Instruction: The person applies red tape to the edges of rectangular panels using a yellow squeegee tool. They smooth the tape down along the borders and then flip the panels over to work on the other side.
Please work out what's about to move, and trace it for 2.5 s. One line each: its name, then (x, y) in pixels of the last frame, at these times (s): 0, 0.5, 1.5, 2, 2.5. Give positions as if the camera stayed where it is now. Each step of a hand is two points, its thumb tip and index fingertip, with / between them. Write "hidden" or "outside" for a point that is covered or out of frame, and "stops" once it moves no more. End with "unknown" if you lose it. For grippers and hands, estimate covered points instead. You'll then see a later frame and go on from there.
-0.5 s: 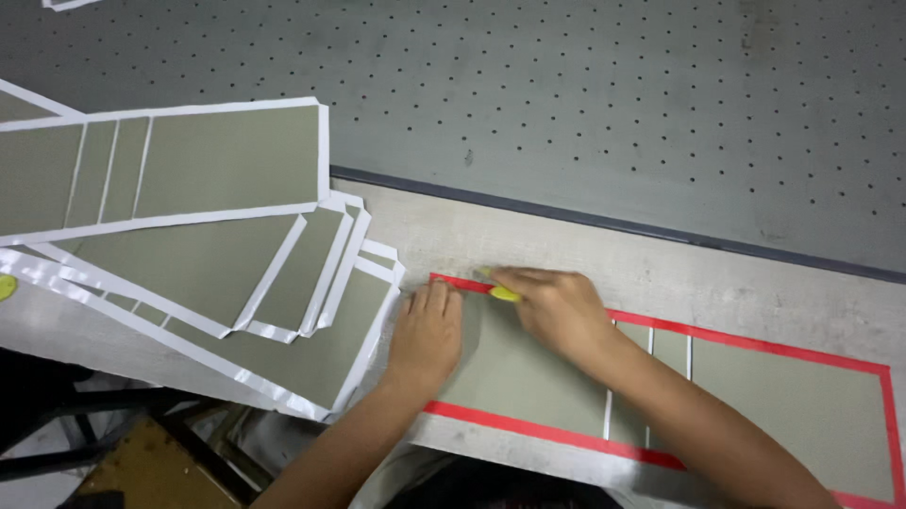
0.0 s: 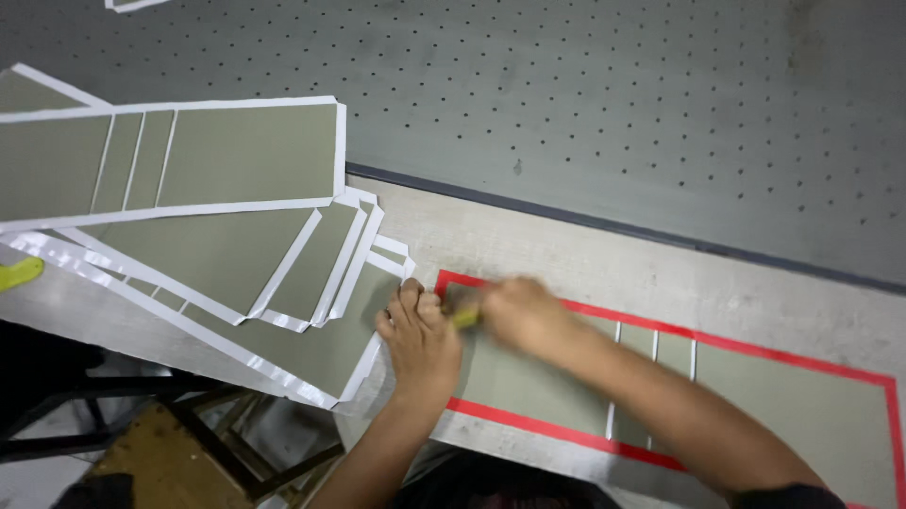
yellow squeegee: (466, 317) (664, 326) (702, 392) outside hidden
left hand: (428, 309)/(435, 303) (448, 329)/(484, 288) (657, 393)/(639, 316) (699, 400)/(657, 328) (675, 399)/(666, 328)
right hand: (486, 311)/(459, 309) (658, 326)/(674, 350) (724, 414)/(692, 390) outside unknown

